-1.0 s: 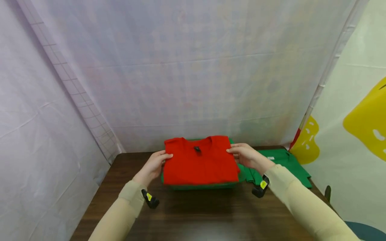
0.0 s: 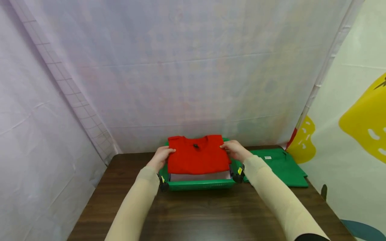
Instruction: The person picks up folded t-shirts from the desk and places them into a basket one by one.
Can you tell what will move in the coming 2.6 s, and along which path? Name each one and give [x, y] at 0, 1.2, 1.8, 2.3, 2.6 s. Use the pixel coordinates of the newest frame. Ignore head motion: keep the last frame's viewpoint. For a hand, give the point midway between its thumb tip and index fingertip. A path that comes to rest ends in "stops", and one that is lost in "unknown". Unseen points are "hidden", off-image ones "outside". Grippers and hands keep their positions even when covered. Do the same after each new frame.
red folded t-shirt: [198, 156] [199, 164] [199, 166] stops
right hand: [225, 144] [223, 155] [223, 155] [224, 158] [226, 154]

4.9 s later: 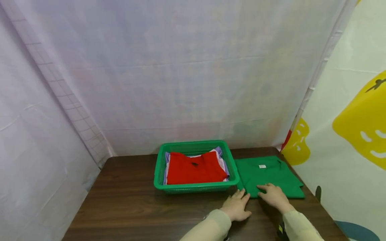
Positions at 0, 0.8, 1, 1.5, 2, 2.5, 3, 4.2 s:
green folded t-shirt: [268, 176] [268, 177] [268, 178] [269, 182] [270, 185] [270, 186] stops
left hand: [255, 201] [256, 205] [256, 205] [256, 210] [256, 214] [256, 217] [255, 213] [261, 213]
right hand: [261, 188] [275, 182] [275, 182] [276, 187] [277, 190] [277, 193] [279, 191] [281, 192]

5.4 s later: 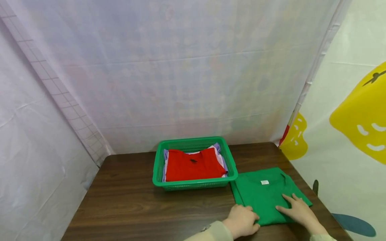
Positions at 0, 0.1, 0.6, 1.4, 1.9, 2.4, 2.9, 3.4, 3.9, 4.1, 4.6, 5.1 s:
green folded t-shirt: [270, 195] [270, 196] [271, 200] [271, 205] [272, 206] [271, 207] [271, 207] [270, 209] [267, 212] [266, 212] [259, 215] [251, 216]
left hand: [264, 220] [264, 221] [263, 226] [266, 235] [265, 232] [270, 221] [270, 222] [269, 225] unknown
right hand: [283, 199] [283, 199] [284, 203] [286, 209] [286, 211] [288, 206] [287, 206] [286, 209] [283, 212] [282, 213] [277, 218] [270, 221]

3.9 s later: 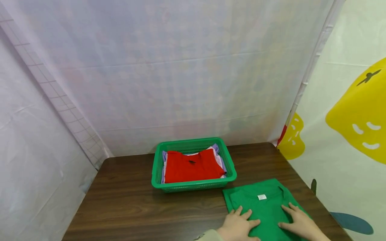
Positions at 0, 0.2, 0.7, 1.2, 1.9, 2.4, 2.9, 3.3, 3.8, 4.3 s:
green folded t-shirt: [266, 212] [265, 212] [258, 215] [250, 216] [236, 218] [226, 219] [217, 220] [210, 220] [203, 221] [203, 221]
right hand: [282, 212] [281, 212] [276, 217] [269, 221] [257, 223] [249, 224] [240, 225] [234, 226] [227, 227] [229, 218]

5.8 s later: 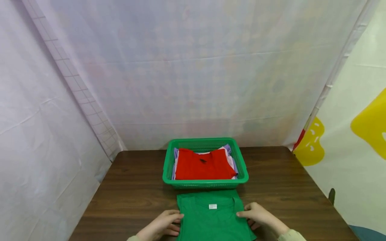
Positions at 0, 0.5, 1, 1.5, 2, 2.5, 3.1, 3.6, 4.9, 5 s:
green folded t-shirt: [212, 220] [213, 220] [213, 220] [212, 221] [212, 221] [211, 220] [210, 219] [209, 216] [208, 203] [208, 201]
left hand: [186, 212] [195, 216] [194, 216] [194, 216] [192, 215] [190, 215] [188, 212] [186, 210] [185, 192] [185, 190]
right hand: [243, 213] [241, 215] [242, 215] [242, 215] [241, 214] [242, 213] [242, 212] [242, 210] [239, 192] [239, 190]

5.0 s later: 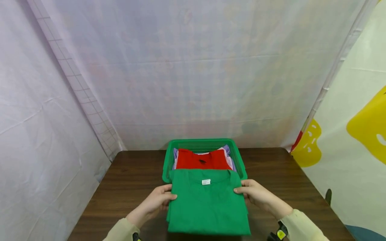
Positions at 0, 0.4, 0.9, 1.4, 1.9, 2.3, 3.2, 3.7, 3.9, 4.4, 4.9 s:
green folded t-shirt: [207, 200] [206, 192] [207, 185] [206, 176] [205, 168] [205, 163] [204, 156] [203, 154] [204, 154] [203, 156] [203, 157]
left hand: [184, 190] [183, 182] [183, 174] [183, 166] [181, 160] [182, 155] [183, 148] [183, 147] [184, 147] [184, 149] [185, 150]
right hand: [237, 189] [235, 182] [235, 175] [234, 166] [234, 158] [233, 154] [230, 145] [229, 144] [229, 145] [228, 147] [227, 148]

